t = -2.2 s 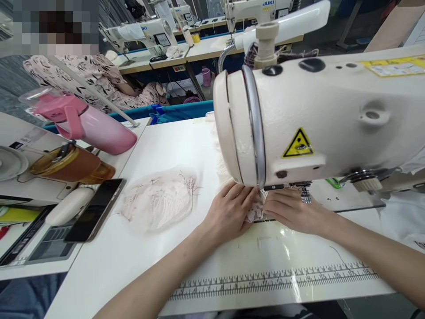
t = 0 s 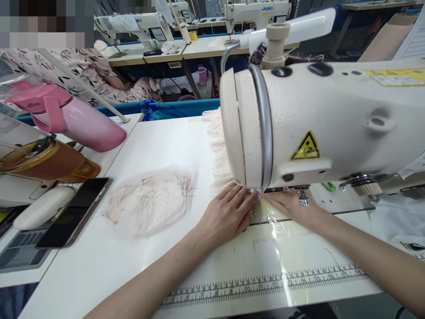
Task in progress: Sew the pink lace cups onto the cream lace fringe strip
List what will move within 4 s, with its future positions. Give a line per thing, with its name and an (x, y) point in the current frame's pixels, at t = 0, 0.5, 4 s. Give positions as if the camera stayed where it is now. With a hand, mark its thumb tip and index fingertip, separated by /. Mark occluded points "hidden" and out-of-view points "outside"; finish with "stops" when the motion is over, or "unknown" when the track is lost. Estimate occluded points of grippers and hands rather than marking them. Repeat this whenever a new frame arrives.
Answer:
cream lace fringe strip: (219, 152) (221, 152) (227, 186)
pink lace cup: (148, 203) (148, 203) (172, 298)
left hand: (250, 209)/(257, 194) (251, 206)/(257, 194) (154, 232)/(159, 236)
right hand: (277, 196)/(260, 194) (275, 199)/(264, 188) (274, 190)/(270, 188)

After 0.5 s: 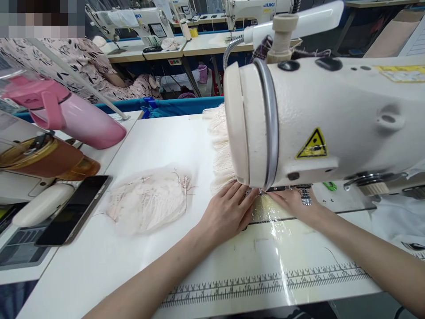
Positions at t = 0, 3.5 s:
cream lace fringe strip: (221, 151) (228, 184)
pink lace cup: (148, 201) (174, 293)
left hand: (252, 205)/(258, 193) (155, 231)/(159, 235)

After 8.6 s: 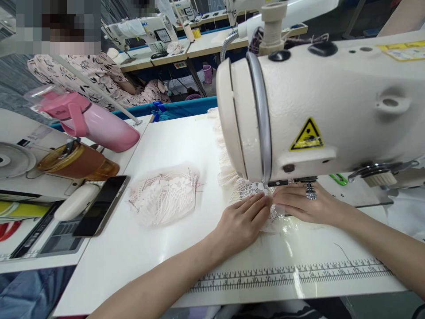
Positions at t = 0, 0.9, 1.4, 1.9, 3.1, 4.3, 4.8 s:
cream lace fringe strip: (223, 158) (222, 155) (222, 155) (223, 154) (226, 146) stops
pink lace cup: (255, 202) (256, 201) (259, 199) (260, 197) (254, 190) stops
left hand: (262, 215)/(273, 209) (243, 208)/(256, 201) (254, 208)/(263, 190) (259, 206)/(265, 189) (250, 199)/(254, 201) (259, 202)/(262, 189) (254, 202)/(261, 199)
right hand: (280, 199)/(280, 201) (274, 202)/(263, 206) (279, 196)/(267, 197) (282, 194)/(267, 190) (273, 200)/(264, 200) (278, 190)/(267, 191) (278, 197)/(263, 193)

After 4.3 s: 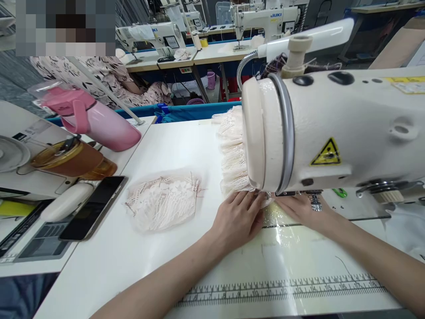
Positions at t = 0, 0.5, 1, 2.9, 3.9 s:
pink lace cup: (256, 196) (257, 196) (257, 195) (248, 189) (249, 188)
left hand: (262, 210)/(265, 197) (257, 210)/(264, 207) (258, 210)/(263, 205) (262, 209)/(265, 193) (261, 207)/(262, 197)

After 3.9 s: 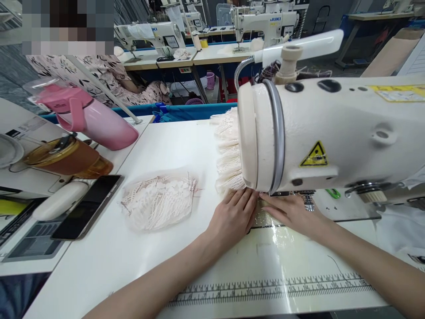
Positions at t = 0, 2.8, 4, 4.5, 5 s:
cream lace fringe strip: (228, 152) (228, 170) stops
pink lace cup: (159, 200) (249, 226) (249, 218) (247, 214) (253, 209)
left hand: (256, 207)/(258, 197) (264, 225)/(270, 206) (259, 208)/(265, 195) (243, 266)/(248, 246) (250, 210)/(256, 211)

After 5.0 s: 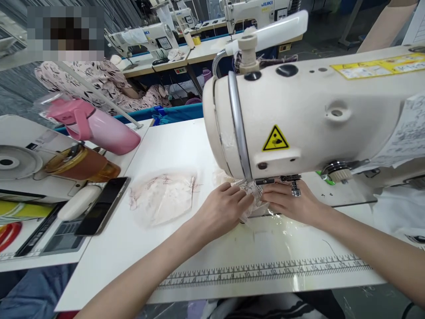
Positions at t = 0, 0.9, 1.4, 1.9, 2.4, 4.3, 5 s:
cream lace fringe strip: (218, 175) (215, 154) (216, 160) (216, 147) stops
left hand: (243, 201)/(250, 202) (243, 203)/(258, 190) (245, 204)/(258, 189) (246, 204)/(259, 192) (240, 197)/(252, 191) (248, 202)/(254, 189) (244, 196)/(249, 197)

